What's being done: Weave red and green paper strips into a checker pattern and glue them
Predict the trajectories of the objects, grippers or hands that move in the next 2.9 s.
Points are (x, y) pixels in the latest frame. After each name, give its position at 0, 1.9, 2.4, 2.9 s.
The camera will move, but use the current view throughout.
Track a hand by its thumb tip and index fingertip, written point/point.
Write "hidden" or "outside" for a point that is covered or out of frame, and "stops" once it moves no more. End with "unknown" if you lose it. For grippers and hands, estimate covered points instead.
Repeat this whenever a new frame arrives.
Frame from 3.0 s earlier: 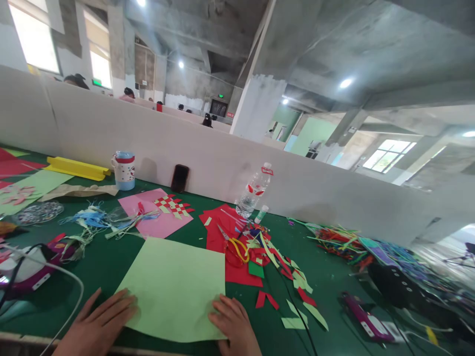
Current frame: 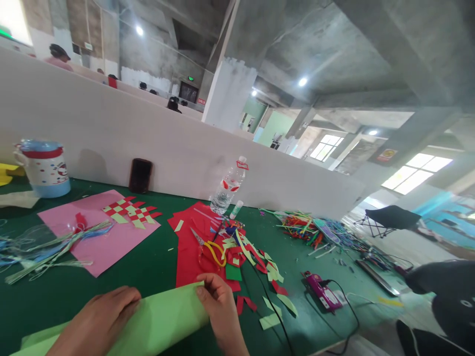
light green paper sheet: (152, 321) (165, 334) (156, 341) (150, 341)
right hand: (193, 286)/(196, 280) (214, 286)/(207, 289) (212, 290)/(205, 291) (211, 290)/(204, 293)

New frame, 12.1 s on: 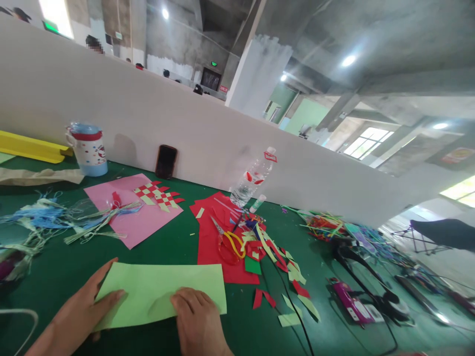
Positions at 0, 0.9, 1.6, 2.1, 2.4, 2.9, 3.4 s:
light green paper sheet: (163, 293) (170, 313) (168, 312) (165, 320) (161, 325) (168, 306) (171, 305)
right hand: (174, 314)/(167, 301) (225, 284)/(218, 286) (213, 292)/(207, 292) (213, 308)/(204, 308) (214, 315)/(203, 322) (220, 293)/(212, 282) (224, 281)/(214, 273)

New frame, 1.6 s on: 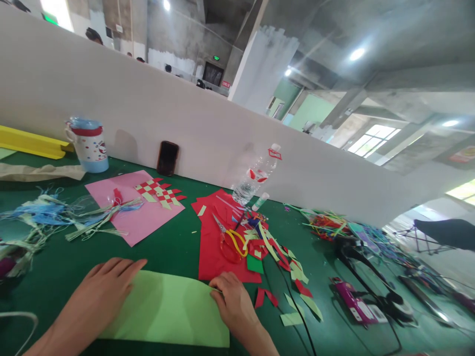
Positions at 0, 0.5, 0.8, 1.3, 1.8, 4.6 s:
light green paper sheet: (169, 310) (166, 318) (163, 322) (170, 303) (172, 302) (164, 296)
left hand: (123, 279)/(142, 264) (123, 287)/(139, 290) (110, 304)/(128, 304) (122, 296)/(138, 275) (136, 305)/(139, 265) unknown
right hand: (215, 290)/(209, 290) (215, 306)/(206, 307) (215, 313)/(205, 320) (222, 292)/(214, 280) (226, 280)/(216, 272) (210, 325)/(203, 318)

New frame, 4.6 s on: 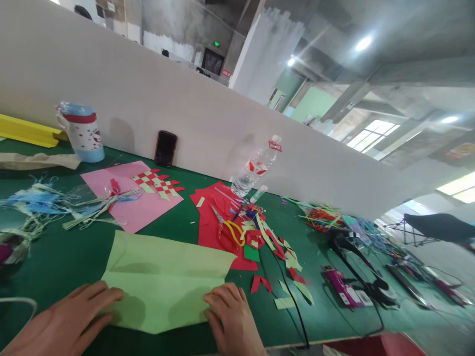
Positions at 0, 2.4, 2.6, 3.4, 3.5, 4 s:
light green paper sheet: (165, 282) (170, 270) (170, 270) (172, 282) (171, 283) (167, 278)
right hand: (209, 308)/(203, 302) (167, 203)/(165, 195) (190, 199)/(181, 193) (200, 200)/(202, 197) (211, 195)/(209, 195) (187, 350)/(187, 295)

